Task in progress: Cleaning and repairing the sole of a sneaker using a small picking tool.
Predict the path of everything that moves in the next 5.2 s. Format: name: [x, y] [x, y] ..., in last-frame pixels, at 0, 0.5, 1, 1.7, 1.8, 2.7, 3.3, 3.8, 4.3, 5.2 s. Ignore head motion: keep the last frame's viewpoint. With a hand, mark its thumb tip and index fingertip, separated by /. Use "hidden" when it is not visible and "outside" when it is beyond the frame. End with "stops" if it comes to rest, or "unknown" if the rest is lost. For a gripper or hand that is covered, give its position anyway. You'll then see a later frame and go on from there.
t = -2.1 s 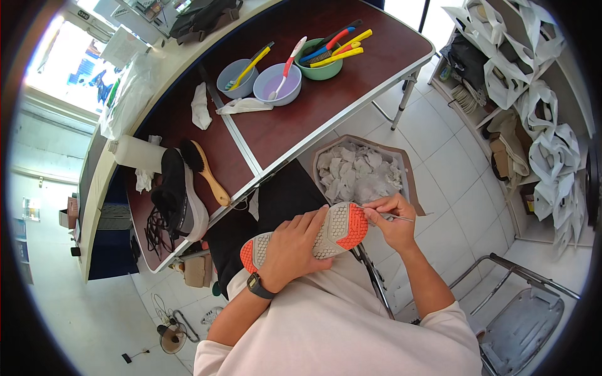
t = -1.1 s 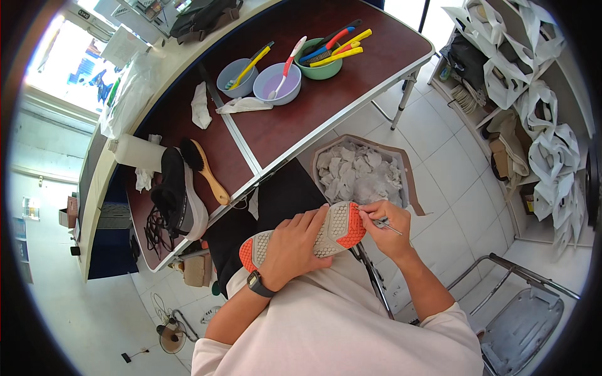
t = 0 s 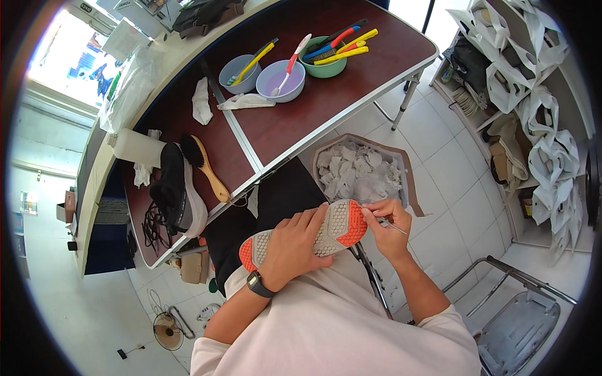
sneaker with orange and grey sole: hidden [303, 238] [305, 236] [302, 236] [299, 238] [272, 258] [241, 269] [240, 269] [246, 266] [292, 275]
thin metal picking tool: [387, 222] [378, 216] [391, 214] [388, 221] [393, 224] [368, 219] [315, 227] [313, 222] [332, 209] [374, 274]
right hand: [365, 212]/[377, 216] [367, 210]/[381, 214] [369, 209]/[381, 210] [369, 214]/[380, 218] [372, 215]/[383, 220] [339, 214]/[368, 207] [288, 216]/[317, 214] [287, 210]/[314, 211] [305, 198]/[328, 199] [351, 263]/[366, 267]

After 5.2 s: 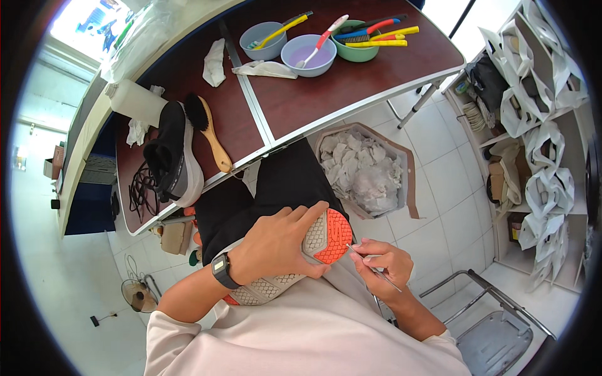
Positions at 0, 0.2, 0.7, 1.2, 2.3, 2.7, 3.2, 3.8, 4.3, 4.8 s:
thin metal picking tool: [374, 269] [370, 268] [370, 269] [374, 265] [372, 267] [365, 267] [372, 265] [374, 260] [372, 256] [368, 261]
right hand: [352, 254]/[368, 261] [347, 255]/[363, 261] [346, 257]/[364, 265] [352, 249]/[365, 260] [350, 253]/[367, 261] [346, 252]/[363, 264] [349, 252]/[366, 259] [352, 245]/[367, 252] [350, 242]/[364, 251] [348, 247]/[364, 256]

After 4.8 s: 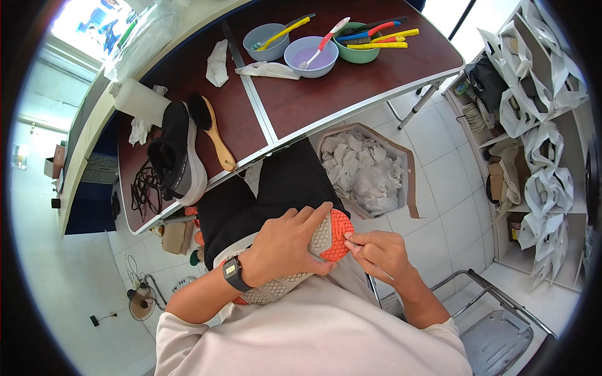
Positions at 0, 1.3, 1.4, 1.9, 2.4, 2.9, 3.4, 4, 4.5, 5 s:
thin metal picking tool: [370, 258] [381, 241] [380, 247] [365, 263] [372, 261] [371, 258] [372, 261] [365, 259] [375, 258] [380, 251]
right hand: [350, 245]/[365, 253] [358, 237]/[375, 238] [356, 243]/[373, 245] [347, 250]/[360, 258] [348, 251]/[365, 257] [350, 244]/[365, 252] [349, 251]/[365, 257] [348, 260]/[358, 261] [352, 249]/[365, 253] [353, 243]/[369, 248]

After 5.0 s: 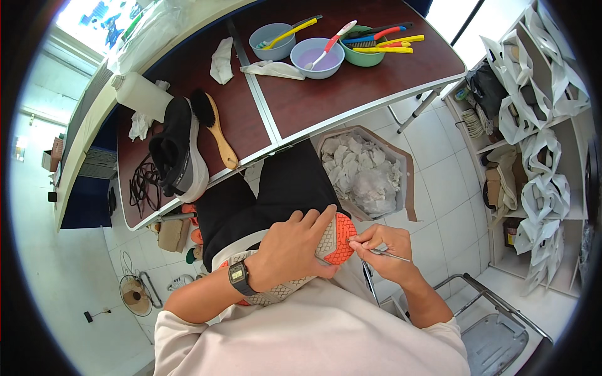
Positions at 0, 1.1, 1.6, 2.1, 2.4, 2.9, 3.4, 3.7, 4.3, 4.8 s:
thin metal picking tool: [380, 252] [383, 227] [384, 247] [382, 240] [379, 242] [377, 222] [367, 218] [351, 214] [380, 243] [365, 270]
right hand: [353, 244]/[369, 249] [355, 244]/[373, 237] [358, 250]/[362, 244] [367, 247]/[372, 240] [366, 246]/[372, 243] [365, 236]/[371, 232] [361, 238]/[364, 231] [352, 232]/[356, 225] [360, 251]/[372, 246] [351, 265]/[359, 268]

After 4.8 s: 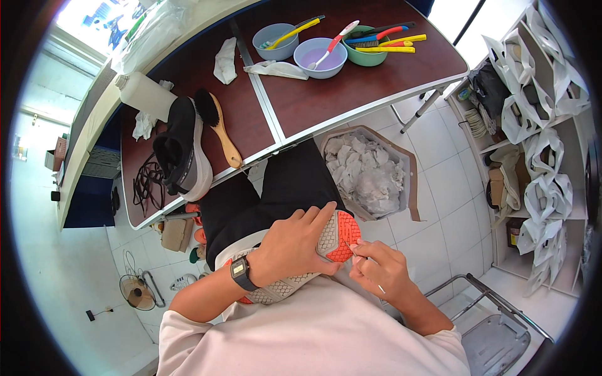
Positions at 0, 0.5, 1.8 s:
thin metal picking tool: [369, 269] [365, 267] [378, 233]
right hand: [355, 264]/[363, 267] [353, 261]/[364, 266] [369, 235]/[380, 234]

